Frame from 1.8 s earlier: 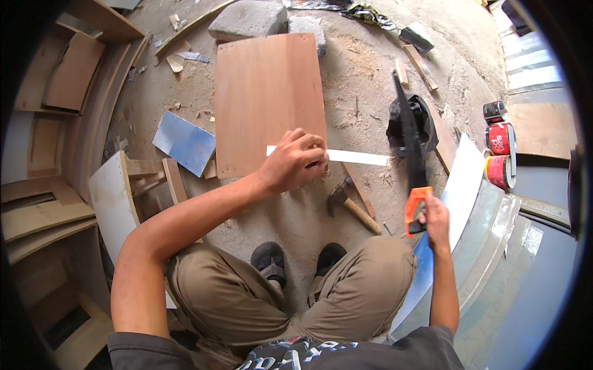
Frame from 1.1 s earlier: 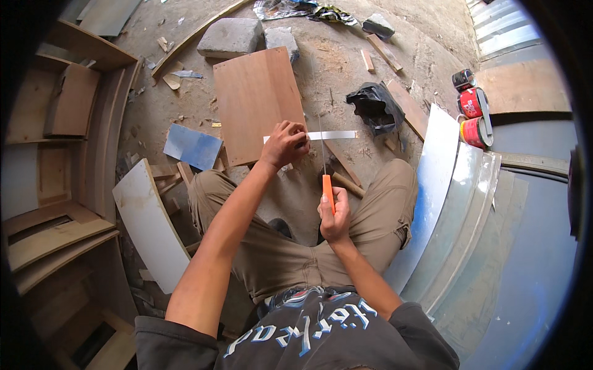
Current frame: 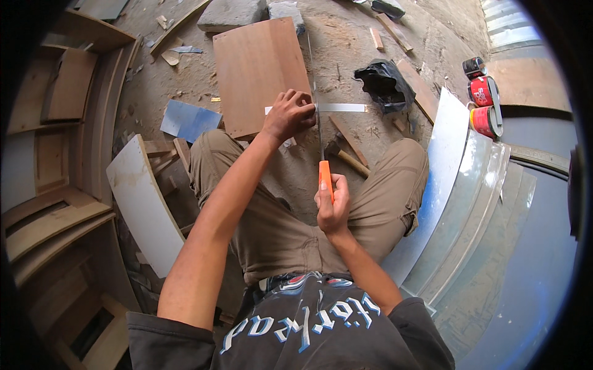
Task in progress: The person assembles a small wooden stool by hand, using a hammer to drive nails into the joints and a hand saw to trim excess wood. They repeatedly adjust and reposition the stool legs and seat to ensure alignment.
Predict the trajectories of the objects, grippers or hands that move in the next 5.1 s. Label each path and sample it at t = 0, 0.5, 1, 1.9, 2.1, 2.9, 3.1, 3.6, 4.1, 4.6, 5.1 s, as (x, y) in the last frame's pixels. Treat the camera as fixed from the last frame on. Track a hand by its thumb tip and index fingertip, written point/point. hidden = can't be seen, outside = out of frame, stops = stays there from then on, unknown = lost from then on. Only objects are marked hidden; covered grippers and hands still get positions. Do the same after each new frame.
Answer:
hand saw with orange handle: (320, 136) (321, 138) (321, 140) (324, 144) (324, 149) (324, 137) (325, 140) (328, 156) (360, 126) (334, 125) (325, 129)
left hand: (311, 118)/(313, 111) (309, 117)/(315, 109) (311, 116)/(315, 110) (310, 117)/(316, 110) (310, 117)/(316, 110) (311, 116)/(316, 109) (310, 115)/(315, 108) (310, 113)/(314, 106) (312, 106)/(311, 98) stops
right hand: (322, 182)/(323, 182) (323, 186)/(323, 184) (323, 185)/(323, 185) (330, 191)/(329, 192) (330, 194)/(329, 194) (332, 185)/(331, 189) (333, 189)/(332, 192) (334, 202)/(334, 203) (353, 193)/(363, 180) (334, 170)/(341, 166) (330, 177)/(336, 173)

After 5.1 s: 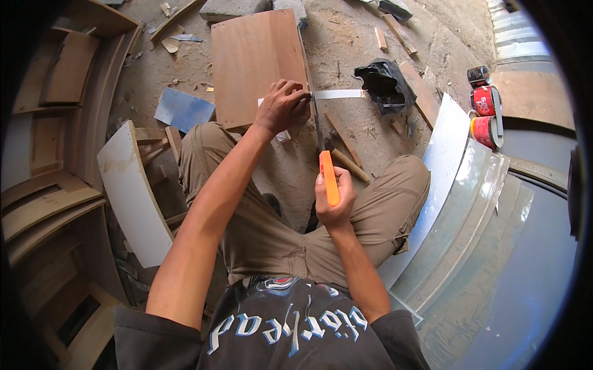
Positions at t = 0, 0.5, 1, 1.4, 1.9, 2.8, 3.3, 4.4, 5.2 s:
hand saw with orange handle: (318, 125) (318, 134) (322, 137) (322, 143) (322, 146) (322, 141) (319, 141) (337, 138) (325, 135)
right hand: (320, 176)/(327, 172) (322, 189)/(328, 185) (325, 193)/(331, 188) (325, 197)/(332, 192) (324, 201)/(331, 194) (325, 191)/(331, 186) (321, 199)/(328, 191) (338, 195)/(344, 188) (327, 189)/(333, 182)

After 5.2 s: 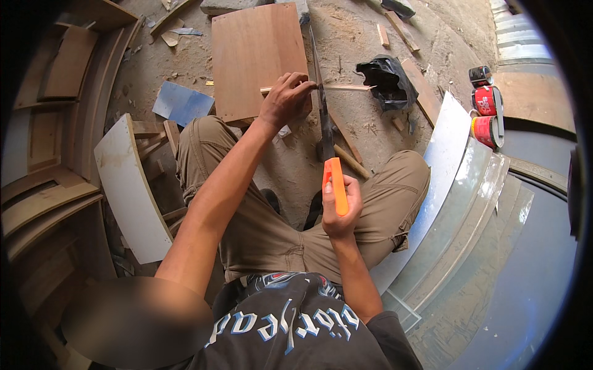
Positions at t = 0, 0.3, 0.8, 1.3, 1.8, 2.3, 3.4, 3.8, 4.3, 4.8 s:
hand saw with orange handle: (326, 129) (324, 129) (344, 122) (329, 121) (319, 119) (321, 136) (323, 124) (321, 135) (322, 120) (321, 118)
right hand: (328, 185)/(333, 178) (326, 187)/(333, 180) (342, 189)/(348, 181) (327, 175)/(334, 168) (319, 173)/(326, 168) (322, 188)/(330, 181) (326, 180)/(330, 179) (323, 182)/(328, 183) (324, 176)/(328, 179) (324, 181)/(328, 182)

